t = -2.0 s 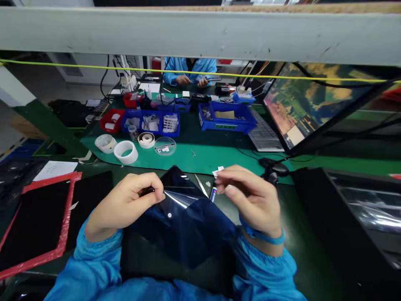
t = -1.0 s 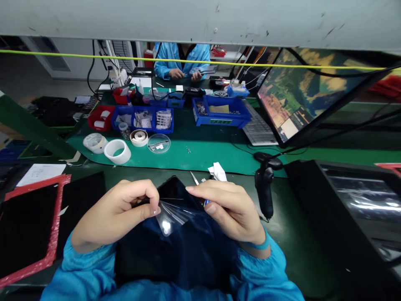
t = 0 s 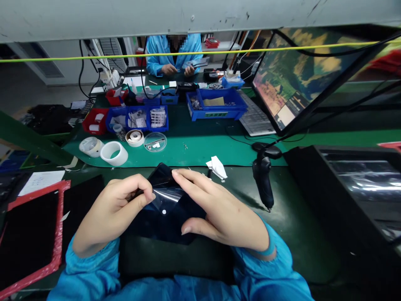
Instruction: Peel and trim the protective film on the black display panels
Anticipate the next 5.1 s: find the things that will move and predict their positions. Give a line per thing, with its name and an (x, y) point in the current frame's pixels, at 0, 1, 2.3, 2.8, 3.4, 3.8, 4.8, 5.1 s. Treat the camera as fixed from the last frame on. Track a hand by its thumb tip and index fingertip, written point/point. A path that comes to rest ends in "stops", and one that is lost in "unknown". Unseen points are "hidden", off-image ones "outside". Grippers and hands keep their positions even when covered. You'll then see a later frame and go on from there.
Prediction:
black display panel with protective film: (164, 207) (166, 208) (167, 209) (167, 210) (172, 216) (173, 215) (152, 199) (151, 203)
left hand: (150, 191)/(150, 203) (154, 195)/(155, 208) (154, 196)/(156, 209) (154, 196)/(155, 208) (155, 194)/(154, 205) (156, 194)/(154, 203) (143, 188)/(143, 194) (139, 192)/(141, 200)
right hand: (180, 238)/(171, 174) (171, 233)/(167, 172) (176, 222)/(170, 175) (175, 218)/(167, 176) (195, 180)/(189, 151) (191, 183)/(181, 158) (196, 169)/(194, 170) (180, 188)/(176, 183)

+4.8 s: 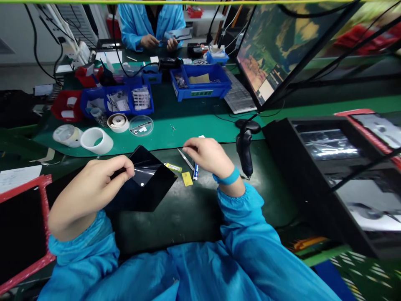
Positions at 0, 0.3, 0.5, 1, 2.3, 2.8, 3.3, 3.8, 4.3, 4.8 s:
black display panel with protective film: (143, 180) (142, 184) (140, 186) (144, 171) (148, 169) stops
yellow lighter: (173, 167) (169, 167) (169, 162) (170, 147) (170, 153) (172, 153) (173, 153) (170, 157) stops
left hand: (132, 171)/(132, 177) (128, 175)/(131, 182) (126, 177)/(130, 184) (131, 168)/(136, 176) (137, 174)/(145, 180) (137, 174)/(145, 181) stops
right hand: (184, 148)/(183, 149) (171, 169)/(167, 165) (171, 164)/(168, 161) (160, 145)/(156, 142) (157, 156)/(162, 138) (157, 157)/(163, 139) (155, 158)/(164, 139) (157, 160)/(161, 142) (153, 161)/(161, 143) (156, 160)/(161, 144)

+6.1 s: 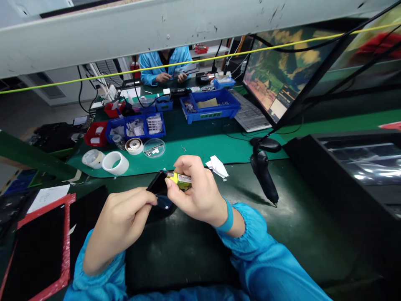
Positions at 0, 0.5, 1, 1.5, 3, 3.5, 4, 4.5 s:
black display panel with protective film: (159, 194) (161, 198) (165, 221) (168, 236) (154, 239) stops
yellow lighter: (180, 180) (196, 162) (190, 152) (179, 176) stops
left hand: (147, 198)/(155, 206) (140, 192)/(143, 200) (138, 201)/(132, 211) (141, 209)/(134, 221) (149, 210)/(142, 225) stops
right hand: (167, 181)/(172, 167) (180, 161)/(189, 153) (189, 155)/(188, 147) (181, 172)/(173, 168) (169, 230)/(158, 202) (167, 228)/(158, 200) stops

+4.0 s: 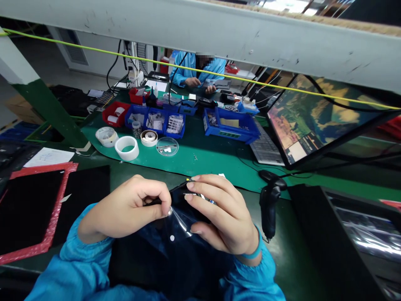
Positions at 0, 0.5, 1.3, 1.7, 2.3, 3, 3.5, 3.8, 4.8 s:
left hand: (168, 207)/(164, 219) (169, 207)/(165, 219) (169, 207)/(165, 219) (169, 208)/(165, 220) (168, 207)/(165, 219) (168, 208)/(164, 219) (167, 208)/(164, 219) (168, 207)/(165, 219) (171, 213)/(164, 228)
right hand: (193, 230)/(186, 199) (192, 229)/(185, 200) (194, 229)/(186, 200) (193, 229)/(186, 199) (193, 229)/(185, 198) (193, 229)/(186, 199) (193, 229)/(185, 199) (193, 229)/(186, 199) (208, 253)/(186, 212)

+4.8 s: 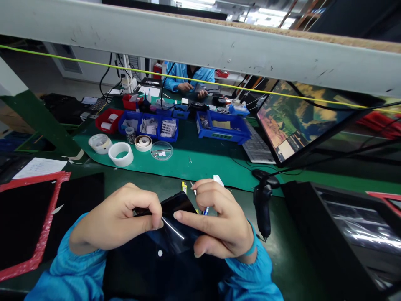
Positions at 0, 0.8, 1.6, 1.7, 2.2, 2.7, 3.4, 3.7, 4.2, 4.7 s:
black display panel with protective film: (166, 247) (171, 248) (173, 239) (175, 234) (176, 226) (181, 212) (182, 208) (182, 210) stops
blue and white glue tube: (206, 211) (206, 211) (206, 211) (206, 211) (206, 211) (206, 211) (206, 211) (206, 211) (237, 198) (249, 203)
left hand: (162, 218)/(156, 233) (158, 221)/(157, 240) (159, 221)/(159, 239) (159, 219)/(160, 238) (158, 215)/(162, 234) (159, 208)/(166, 224) (162, 202)/(167, 214) stops
right hand: (197, 256)/(177, 216) (196, 228)/(182, 190) (184, 224)/(175, 203) (184, 220)/(176, 204) (183, 213)/(177, 201) (200, 179)/(194, 193) (216, 181)/(217, 181) (206, 197)/(214, 201) (215, 195)/(212, 189) (214, 195)/(211, 198)

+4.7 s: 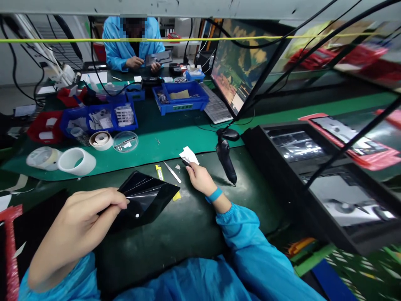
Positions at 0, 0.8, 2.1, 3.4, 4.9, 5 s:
blue and white glue tube: (190, 168) (190, 169) (197, 167) (199, 167) (191, 166) (187, 169)
small black tube cap: (185, 162) (187, 164) (196, 162) (199, 163) (182, 166) (182, 166)
right hand: (187, 167)/(187, 170) (188, 168)/(189, 169) (196, 164)/(194, 166) (196, 165)/(195, 168) (193, 164)/(192, 158) (194, 161)/(196, 154)

